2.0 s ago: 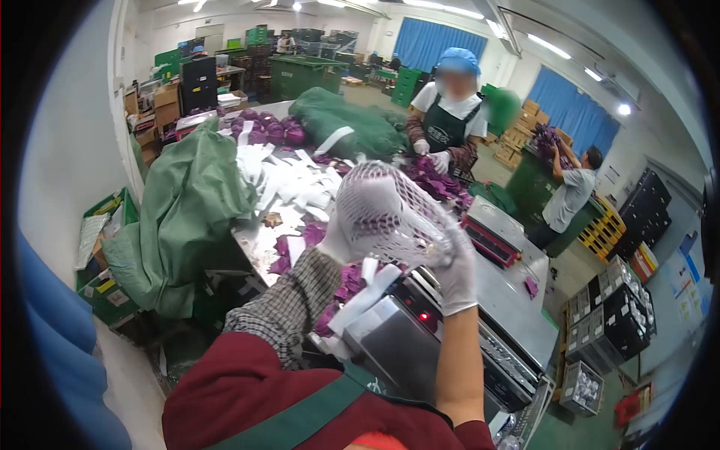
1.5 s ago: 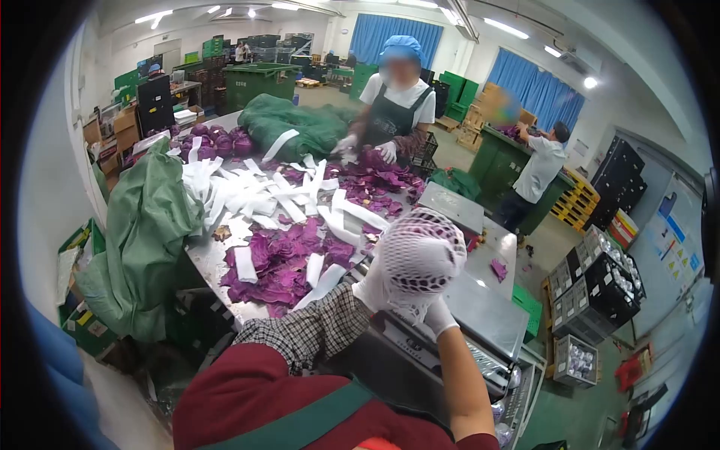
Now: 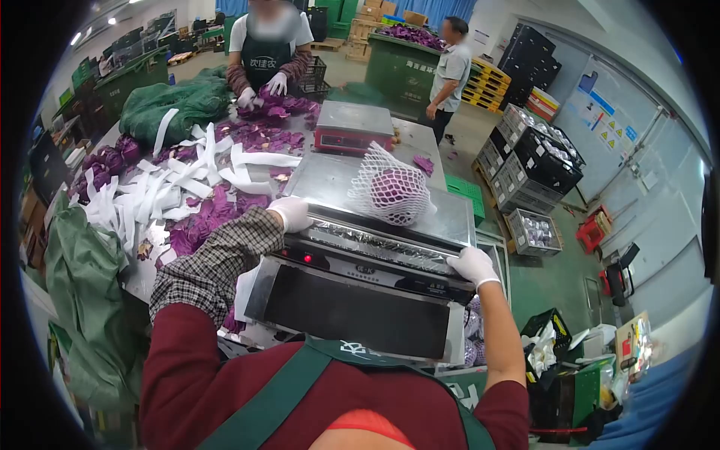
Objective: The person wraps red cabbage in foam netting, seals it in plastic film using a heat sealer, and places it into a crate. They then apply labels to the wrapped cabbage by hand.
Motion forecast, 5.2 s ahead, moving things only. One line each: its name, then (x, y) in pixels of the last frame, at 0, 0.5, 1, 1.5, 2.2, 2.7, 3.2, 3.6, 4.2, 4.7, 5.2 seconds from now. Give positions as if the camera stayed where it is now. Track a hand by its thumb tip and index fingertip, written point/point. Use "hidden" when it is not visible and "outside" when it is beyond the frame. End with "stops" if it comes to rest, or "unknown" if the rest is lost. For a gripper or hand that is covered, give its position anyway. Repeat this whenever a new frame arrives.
round red cabbage in foam net: (396, 193) (398, 190) (377, 285) (363, 305) (348, 353) (385, 417) (521, 363) (531, 353) (514, 316) (508, 328) (509, 336)
left hand: (315, 221)/(298, 222) (369, 194)/(365, 138) (366, 241)/(365, 261) (305, 317)/(313, 307) (324, 361)/(328, 360) (408, 370)/(433, 372) (536, 329)/(527, 334) (488, 304)/(489, 291) (482, 285)/(480, 269) (468, 275)/(470, 264) (464, 261)/(465, 258)
right hand: (451, 259)/(462, 266) (438, 199)/(441, 173) (416, 257)/(396, 266) (421, 338)/(415, 340) (364, 364)/(362, 355) (396, 394)/(388, 388) (548, 361)/(530, 353) (551, 344)/(538, 340) (533, 313)/(523, 308) (527, 324)/(515, 322) (523, 331)/(515, 327)

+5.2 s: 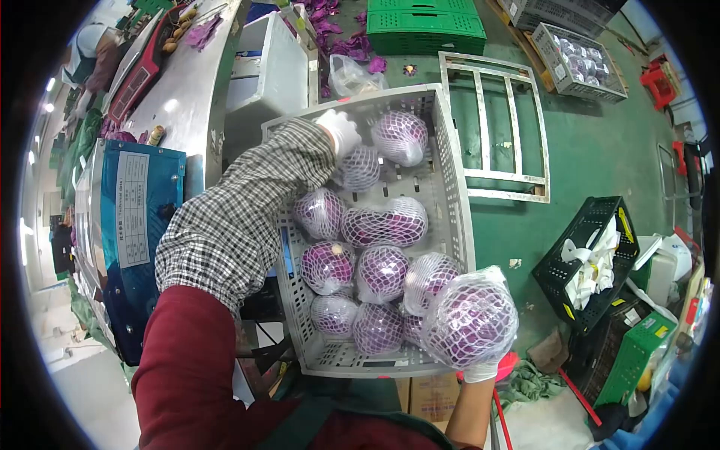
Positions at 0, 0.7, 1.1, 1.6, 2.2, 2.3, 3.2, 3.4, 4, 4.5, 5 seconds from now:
round red cabbage in foam net: (470, 321) (476, 312) (410, 227) (394, 231) (393, 231) (382, 230) stops
oblong red cabbage in foam net: (385, 223) (392, 227) (371, 203) (360, 208) (373, 210) (369, 204) (356, 203) (355, 207) (359, 210) (366, 202) (360, 208)
oblong red cabbage in foam net: (357, 161) (347, 150) (347, 150) (347, 150) (347, 150) (347, 150) (347, 150) (347, 150) (350, 147) (340, 149) (338, 153)
left hand: (331, 162)/(352, 145) (403, 245)/(412, 197) (381, 219)/(352, 173) (372, 214)/(332, 180) (387, 216)/(368, 169) (385, 215)/(366, 164) (368, 204)/(343, 169) (366, 205)/(344, 170) (353, 140)/(325, 109) (347, 168)/(321, 148) (338, 166)/(311, 139)
right hand: (504, 321)/(490, 302) (517, 319)/(502, 295) (434, 229)/(466, 205) (397, 235)/(420, 201) (406, 190)/(420, 194) (403, 171)/(413, 174) (346, 131)/(363, 127) (367, 179)/(376, 168) (363, 204)/(384, 182) (379, 183)/(404, 168) (375, 209)/(393, 172)

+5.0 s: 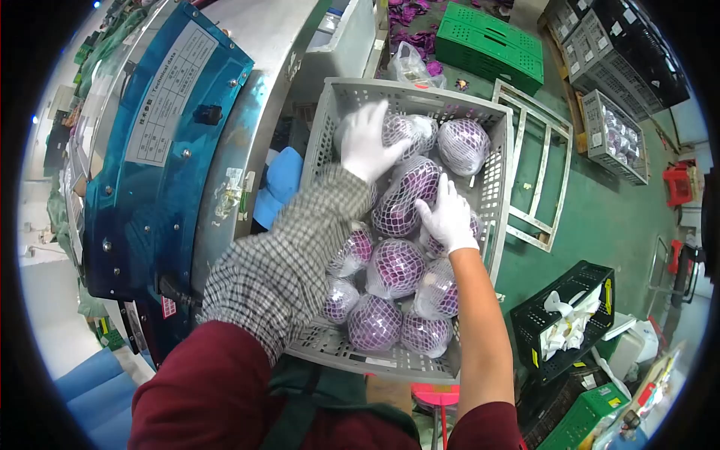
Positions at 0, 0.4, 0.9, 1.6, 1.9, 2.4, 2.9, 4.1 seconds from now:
strip of white labels: hidden hidden (237, 338) (237, 338) (153, 250) (198, 311) (383, 355) (360, 298)
left hand: (405, 146)/(387, 109) (407, 175)/(388, 133) (484, 350)/(501, 316) (93, 261)/(94, 254) (101, 249)/(105, 246) (139, 364)/(143, 362) (329, 421)/(329, 421) (330, 302)/(327, 307)
right hand: (418, 202)/(447, 172) (404, 213)/(426, 177) (381, 300)/(392, 279) (266, 412)/(280, 411) (252, 423)/(269, 424) (244, 417)/(258, 405) (361, 427)/(374, 406) (379, 364)/(379, 342)

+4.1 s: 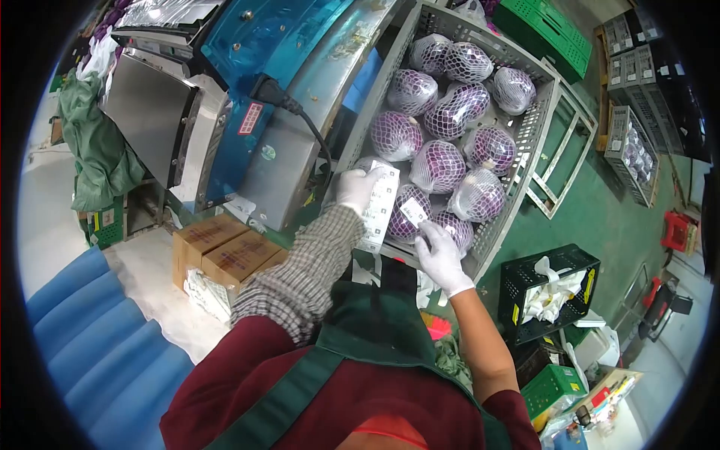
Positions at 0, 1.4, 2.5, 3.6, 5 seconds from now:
strip of white labels: (378, 205) (422, 262) (420, 249) (437, 209) (392, 216)
left hand: (380, 177)/(372, 184) (471, 262)/(474, 258) (467, 239)/(455, 246) (486, 204)/(468, 197) (433, 183)/(419, 176)
right hand: (420, 241)/(423, 221) (489, 277)/(490, 266) (487, 275)/(504, 260) (486, 276)/(492, 262) (485, 198)/(489, 184)

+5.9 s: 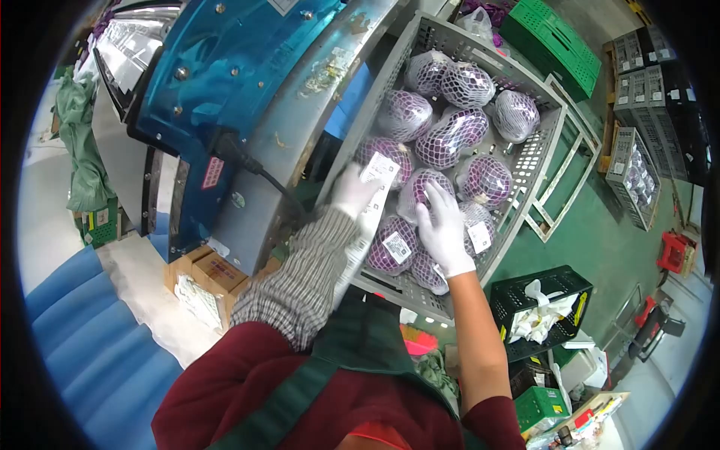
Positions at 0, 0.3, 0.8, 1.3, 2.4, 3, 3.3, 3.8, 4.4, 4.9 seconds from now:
strip of white labels: (371, 202) (355, 234) (371, 247) (482, 220) (477, 212) (424, 191) (431, 178) (420, 183) (429, 146) (423, 165)
left hand: (377, 180)/(363, 176) (358, 206)/(360, 203) (377, 213)/(378, 210) (503, 178)/(490, 183) (482, 179)/(479, 180) (429, 163)/(421, 161) (423, 148)/(422, 157) (424, 151)/(427, 150) (427, 113)/(430, 114) (422, 136)/(422, 125)
right hand: (418, 208)/(426, 185) (397, 169)/(404, 142) (381, 199)/(388, 164) (510, 281)/(511, 269) (494, 188)/(488, 185) (462, 155)/(456, 130) (455, 156)/(449, 135) (436, 157)/(432, 158) (462, 129)/(461, 117) (440, 137)/(438, 127)

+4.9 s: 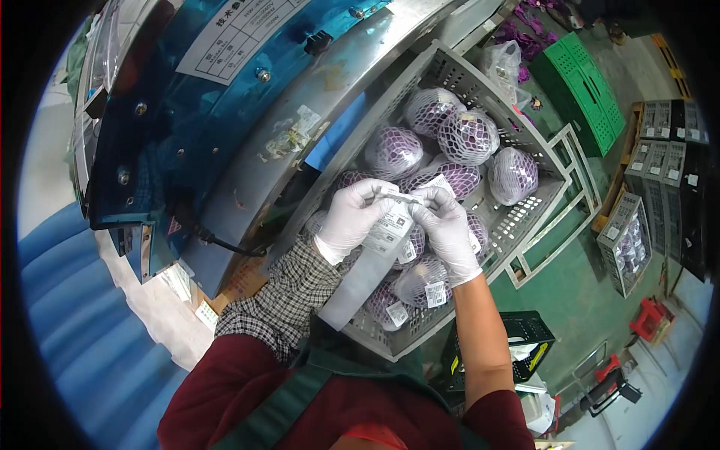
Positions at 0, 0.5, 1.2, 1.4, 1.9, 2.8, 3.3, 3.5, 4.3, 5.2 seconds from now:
strip of white labels: (385, 234) (381, 234) (381, 247) (382, 245) (392, 201) (395, 199) (373, 207) (349, 239) (519, 231) (504, 222)
left hand: (392, 202)/(395, 189) (379, 204)/(384, 194) (395, 216)/(399, 210) (390, 212)/(394, 208) (401, 164)/(406, 164) (392, 170)/(398, 171) (385, 174)/(385, 177) (355, 219)/(360, 218) (526, 210)/(511, 219) (509, 207)/(506, 205)
right hand: (411, 208)/(412, 195) (408, 211)/(406, 201) (402, 222)/(406, 208) (404, 219)/(408, 211) (432, 183)/(439, 169) (425, 183)/(423, 182) (394, 180)/(394, 145) (383, 184)/(387, 146) (543, 230)/(543, 222) (513, 194)/(522, 163)

